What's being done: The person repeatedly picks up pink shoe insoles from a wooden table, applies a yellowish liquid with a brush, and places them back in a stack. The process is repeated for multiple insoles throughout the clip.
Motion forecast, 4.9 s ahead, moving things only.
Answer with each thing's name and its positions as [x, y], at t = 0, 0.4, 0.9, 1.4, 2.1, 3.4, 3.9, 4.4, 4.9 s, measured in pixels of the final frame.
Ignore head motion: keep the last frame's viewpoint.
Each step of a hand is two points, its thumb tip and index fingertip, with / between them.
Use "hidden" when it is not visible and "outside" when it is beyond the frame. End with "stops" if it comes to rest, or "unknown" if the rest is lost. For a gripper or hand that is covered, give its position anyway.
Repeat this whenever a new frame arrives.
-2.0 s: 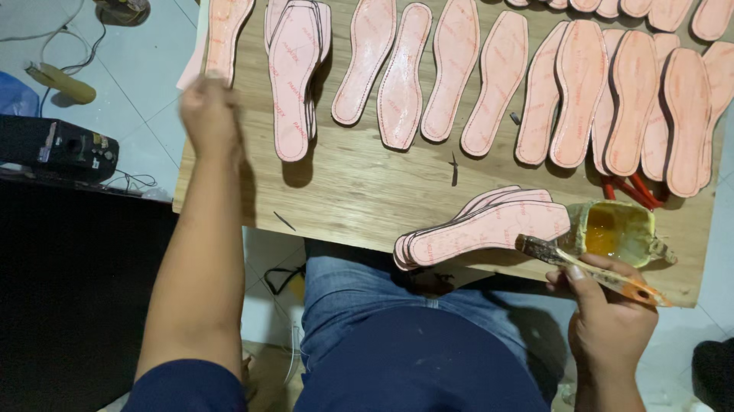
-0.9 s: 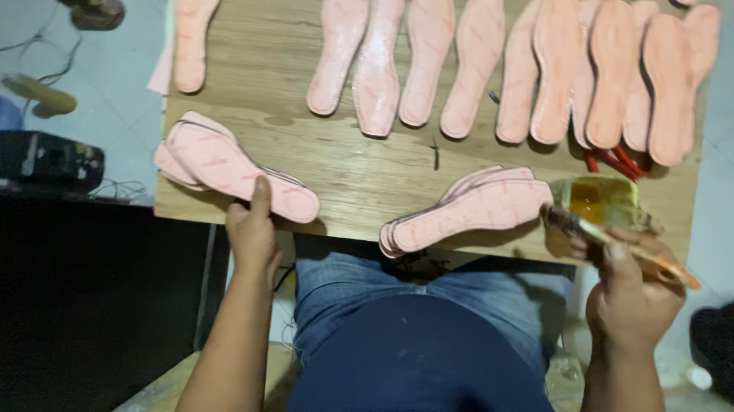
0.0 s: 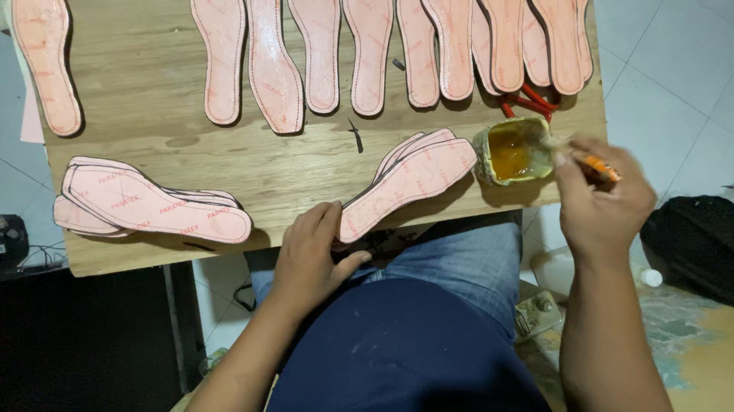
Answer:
glue brush with orange handle: [573, 156] [570, 164] [443, 176] [511, 127] [568, 178] [500, 116] [454, 148] [432, 203] [465, 207]
pink insole: [407, 185] [395, 194] [391, 186] [387, 180] [386, 198] [389, 183] [391, 196] [395, 196] [408, 200]
left hand: [362, 255]/[337, 205] [344, 260]/[322, 219] [350, 254]/[323, 217] [341, 253]/[314, 214] [340, 278]/[312, 233] [313, 254]/[323, 220] [323, 267]/[332, 232] [323, 268]/[331, 232] [337, 270]/[344, 236]
right hand: [559, 159]/[572, 147] [577, 158]/[578, 152] [429, 171]/[435, 163] [493, 130]/[501, 122] [544, 178]/[553, 170] [481, 111]/[489, 120] [440, 149]/[445, 148] [419, 210]/[422, 191] [450, 210]/[458, 196]

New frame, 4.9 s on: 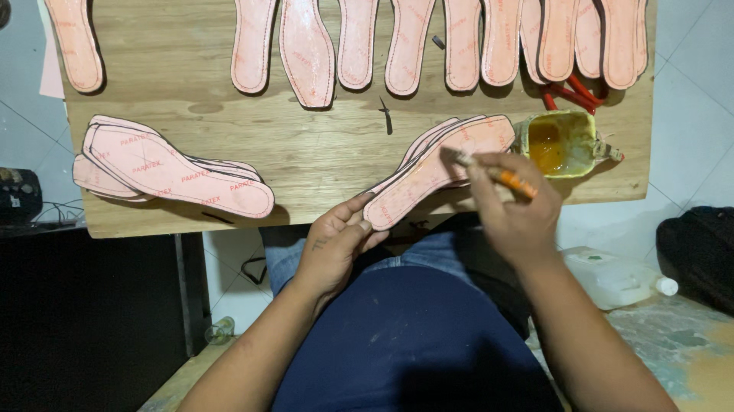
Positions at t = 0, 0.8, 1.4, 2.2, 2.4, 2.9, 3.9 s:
glue brush with orange handle: [490, 171] [404, 239] [558, 180] [619, 170] [550, 160] [532, 176] [470, 202]
left hand: [368, 222]/[376, 195] [335, 210]/[364, 192] [343, 213]/[356, 195] [365, 227]/[373, 203] [365, 226]/[373, 202] [362, 224]/[371, 201] [368, 227]/[376, 204]
right hand: [476, 172]/[485, 160] [393, 250]/[393, 232] [539, 176]/[543, 175] [617, 169]/[622, 165] [547, 155]/[554, 149] [525, 172]/[530, 168] [460, 201]/[471, 200]

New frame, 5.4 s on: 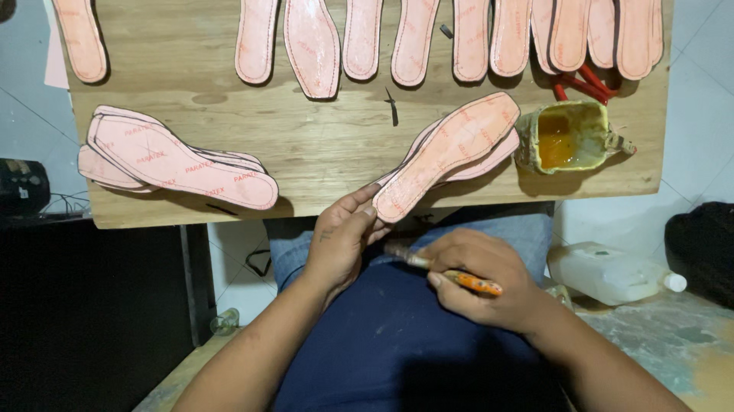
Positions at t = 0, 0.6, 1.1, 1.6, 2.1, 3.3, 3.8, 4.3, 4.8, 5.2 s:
glue brush with orange handle: [443, 269] [456, 188] [443, 169] [517, 150] [560, 82] [593, 126] [587, 130] [585, 130] [629, 95] [717, 82]
pink insole: [444, 152] [430, 162] [427, 155] [418, 164] [419, 165] outside outside stops
pink insole: hidden hidden hidden hidden [412, 122] [412, 122] [412, 122] [412, 122] [452, 119] [458, 126]
pink insole: [81, 24] [81, 24] [81, 24] [81, 24] [81, 24] [81, 24] outside outside outside outside
left hand: [372, 207]/[383, 185] [362, 217]/[368, 197] [356, 208]/[364, 191] [351, 212]/[359, 195] [350, 207]/[359, 191] [69, 8]/outside [59, 14]/outside outside [398, 170]/[383, 118] [398, 185]/[379, 131]
right hand: [430, 273]/[437, 264] [447, 194]/[457, 183] [435, 177]/[445, 163] [511, 151]/[519, 141] [549, 77]/[563, 77] [592, 124]/[607, 125] [590, 131]/[598, 131] [588, 125]/[599, 122] [622, 97]/[637, 85] [695, 95]/[711, 78]

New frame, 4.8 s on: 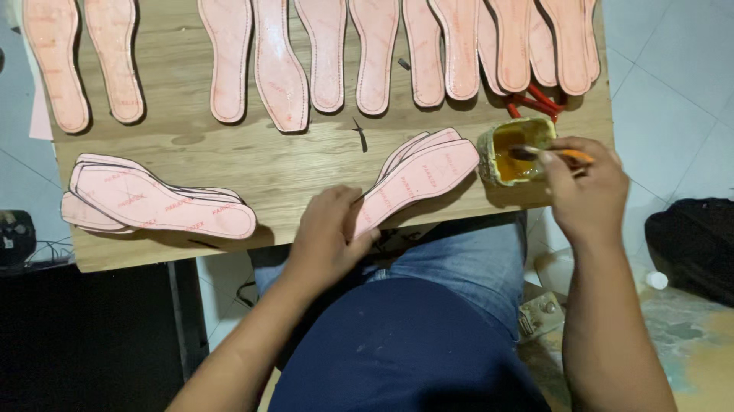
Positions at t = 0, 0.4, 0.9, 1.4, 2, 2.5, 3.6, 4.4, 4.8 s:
glue brush with orange handle: [553, 156] [606, 154] [485, 176] [465, 140] [482, 165] [489, 178] [558, 156] [489, 148] [465, 133]
pink insole: [413, 183] [419, 187] [397, 197] [387, 194] [390, 192] [398, 188] [409, 182] stops
left hand: [371, 231]/[354, 189] [372, 241]/[352, 200] [359, 254]/[339, 221] [350, 251]/[330, 220] [356, 250]/[333, 217] [333, 235]/[337, 215] [339, 229]/[349, 209] [347, 238]/[355, 213] [345, 237]/[353, 214]
right hand: [547, 158]/[558, 147] [592, 165]/[603, 150] [472, 180]/[481, 163] [454, 137]/[462, 130] [473, 164]/[478, 155] [480, 176]/[486, 166] [545, 155]/[552, 146] [481, 148]/[489, 140] [456, 133]/[465, 127]

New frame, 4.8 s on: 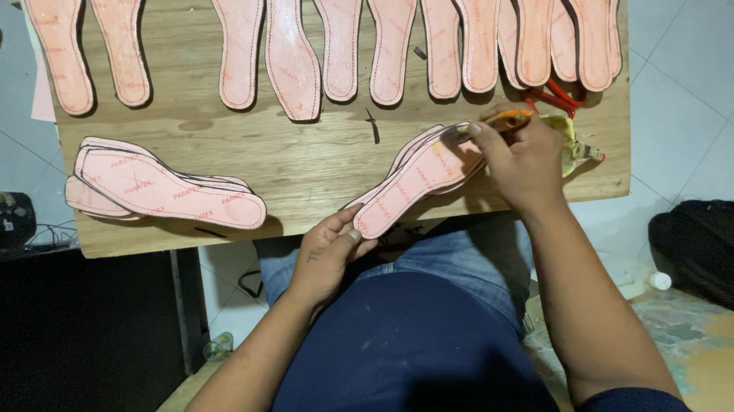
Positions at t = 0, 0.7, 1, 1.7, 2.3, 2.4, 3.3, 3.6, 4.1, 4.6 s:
glue brush with orange handle: [486, 127] [505, 132] [441, 175] [393, 229] [586, 155] [576, 167] [394, 213] [383, 238] [414, 248] [419, 260]
left hand: [357, 230]/[365, 207] [354, 229]/[361, 207] [356, 226]/[363, 202] [355, 226]/[363, 204] [353, 223]/[358, 207] [359, 225]/[362, 206] [350, 230]/[359, 207] [332, 229]/[356, 210] [352, 227]/[361, 209] [356, 224]/[362, 208]
right hand: [477, 127]/[487, 121] [493, 131]/[501, 126] [437, 179]/[442, 168] [393, 241]/[391, 226] [570, 156]/[580, 147] [565, 166]/[569, 159] [385, 218]/[389, 205] [376, 250]/[375, 233] [413, 262]/[409, 247] [416, 270]/[413, 255]

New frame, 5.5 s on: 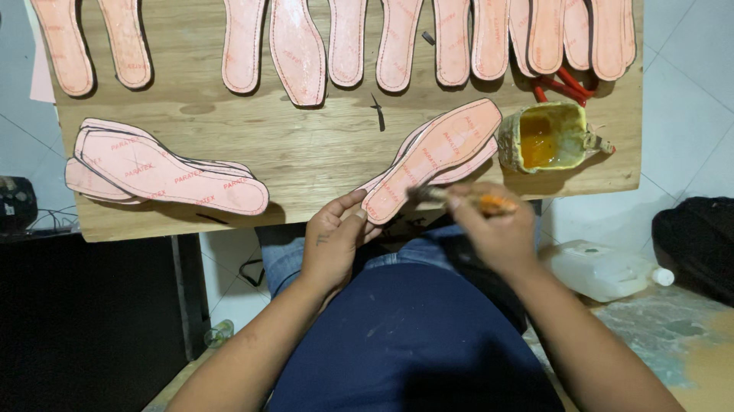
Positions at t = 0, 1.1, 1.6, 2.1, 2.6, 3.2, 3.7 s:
glue brush with orange handle: [461, 199] [447, 191] [456, 201] [468, 211] [457, 231] [523, 152] [554, 123]
pink insole: [430, 156] [430, 153] [429, 155] [432, 158] [434, 158] [410, 180] [408, 181]
left hand: [363, 209]/[368, 193] [365, 209]/[368, 194] [364, 209]/[367, 195] [365, 212]/[369, 196] [366, 212]/[370, 197] [342, 231]/[348, 216] [337, 231]/[343, 216]
right hand: [456, 201]/[457, 191] [439, 193]/[440, 182] [446, 208]/[449, 189] [457, 215]/[463, 202] [447, 239]/[447, 219] [509, 152]/[510, 140] [542, 117]/[551, 106]

